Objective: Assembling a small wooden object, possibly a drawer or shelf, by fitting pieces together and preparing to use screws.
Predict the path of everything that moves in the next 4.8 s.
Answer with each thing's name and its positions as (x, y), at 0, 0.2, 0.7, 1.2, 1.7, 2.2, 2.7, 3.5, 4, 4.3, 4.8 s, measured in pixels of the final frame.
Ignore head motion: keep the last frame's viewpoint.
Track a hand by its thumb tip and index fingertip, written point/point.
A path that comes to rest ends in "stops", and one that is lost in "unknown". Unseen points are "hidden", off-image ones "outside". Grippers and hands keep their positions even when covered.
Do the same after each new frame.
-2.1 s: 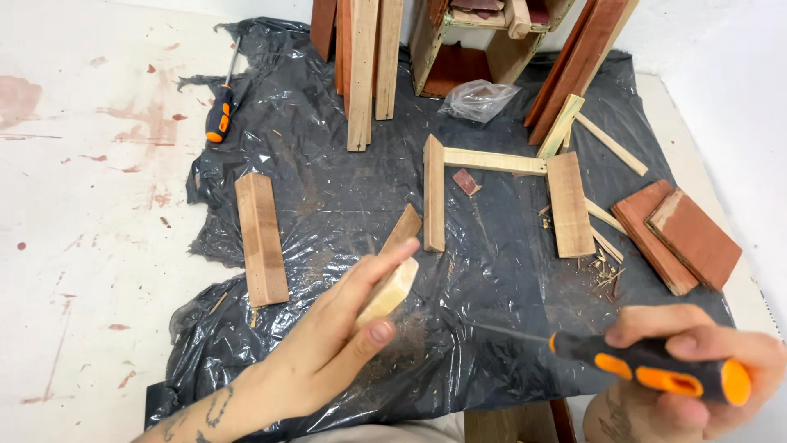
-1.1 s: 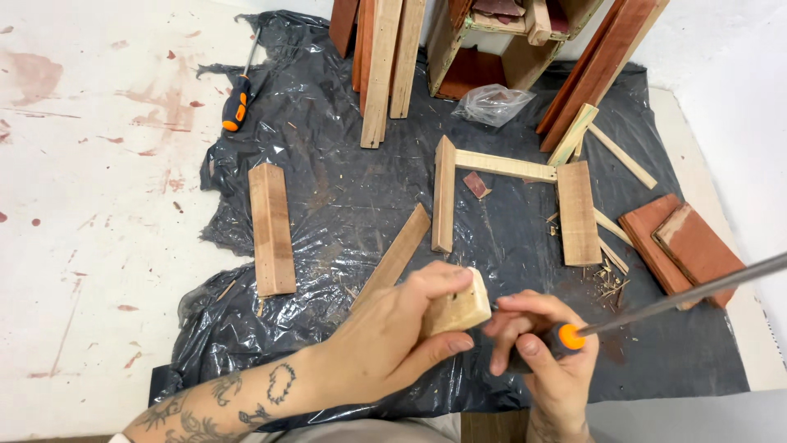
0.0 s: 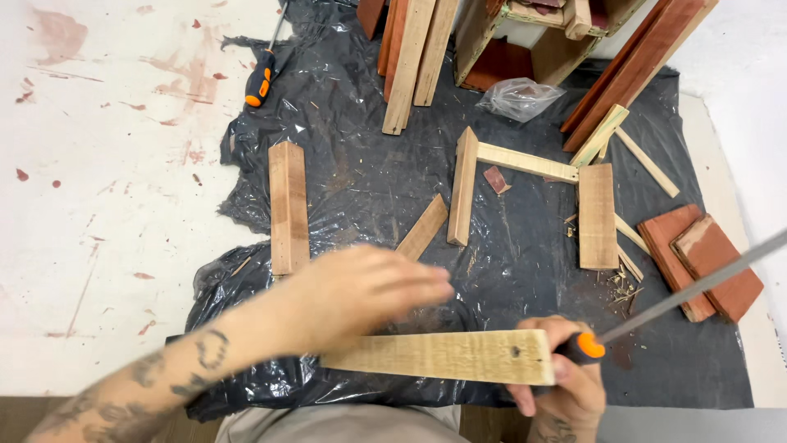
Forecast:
long screwdriver with black and orange handle: (605, 338) (654, 359) (713, 366) (697, 371) (697, 370) (698, 370) (696, 266) (690, 260) (659, 293) (679, 300) (605, 252)
pale wooden slat with screw: (443, 356) (487, 356) (543, 331) (538, 321) (538, 320) (538, 318) (545, 288) (517, 267) (548, 252) (545, 274) (526, 199)
thick triangular wooden block: (289, 209) (289, 209) (289, 209) (290, 211) (283, 210) (243, 245) (325, 272) (382, 240) (537, 312) (557, 374) (493, 270)
left hand: (389, 306)/(437, 283) (277, 226)/(309, 191) (305, 208)/(285, 134) (311, 189)/(275, 146) (309, 181)/(279, 128) (274, 245)/(256, 214) (346, 259)/(340, 212) (399, 213)/(414, 195) (540, 316)/(554, 265) (537, 311)/(582, 279) (475, 276)/(502, 214)
right hand: (547, 363)/(529, 366) (603, 372)/(580, 385) (663, 365)/(632, 364) (640, 366)/(614, 359) (642, 363)/(620, 355) (639, 362)/(617, 352) (658, 279)/(619, 287) (625, 264)/(598, 283) (588, 272)/(560, 288) (614, 275)/(591, 293) (564, 280)/(548, 263)

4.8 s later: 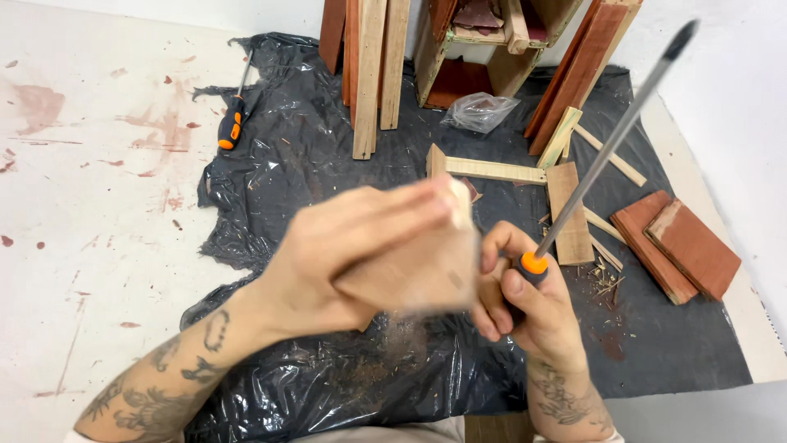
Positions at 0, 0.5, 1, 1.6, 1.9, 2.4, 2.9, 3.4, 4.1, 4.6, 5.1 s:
long screwdriver with black and orange handle: (546, 244) (550, 295) (547, 305) (545, 302) (537, 306) (508, 316) (524, 315) (515, 334) (622, 262) (557, 184) (540, 188)
pale wooden slat with screw: (455, 204) (298, 271) (310, 270) (316, 273) (316, 282) (310, 289) (302, 293) (299, 307) (418, 220) (452, 220) (451, 229)
thick triangular wooden block: (412, 271) (266, 166) (277, 183) (291, 186) (296, 219) (304, 229) (285, 235) (294, 252) (379, 281) (423, 292) (430, 300)
left hand: (424, 280)/(430, 221) (323, 206)/(339, 137) (345, 235)/(353, 157) (353, 238)/(353, 160) (353, 250)/(345, 171) (353, 259)/(344, 198) (341, 269)/(334, 191) (343, 289)/(345, 209) (387, 285)/(398, 219) (436, 273)/(448, 221) (440, 271)/(458, 228)
right hand: (511, 274)/(500, 261) (557, 331)/(576, 297) (551, 334)/(577, 313) (558, 323)/(570, 315) (547, 339)/(572, 314) (554, 352)/(529, 329) (555, 351)/(569, 332) (563, 341)/(531, 335) (533, 297)/(529, 301) (478, 228)/(478, 242) (478, 234)/(467, 251)

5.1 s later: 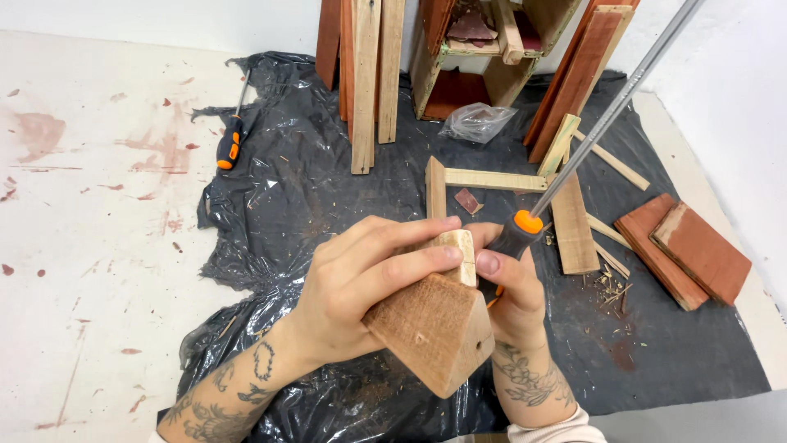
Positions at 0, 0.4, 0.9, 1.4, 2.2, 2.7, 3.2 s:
long screwdriver with black and orange handle: (539, 208) (573, 211) (670, 240) (669, 259) (617, 258) (660, 263) (608, 273)
pale wooden slat with screw: (450, 253) (450, 262) (496, 236) (506, 238) (482, 248) (516, 265) (497, 272)
thick triangular wooden block: (430, 330) (441, 338) (323, 213) (381, 198) (391, 185) (405, 183) (422, 209)
left hand: (440, 298)/(456, 254) (448, 303)/(467, 256) (316, 161)/(347, 158) (364, 190)/(381, 158) (410, 298)/(403, 149) (418, 302)/(421, 191) (440, 331)/(454, 241)
right hand: (478, 257)/(467, 273) (510, 262)/(499, 282) (598, 251)/(577, 268) (583, 253)/(568, 274) (527, 253)/(523, 272) (567, 249)/(556, 271) (522, 254)/(522, 281)

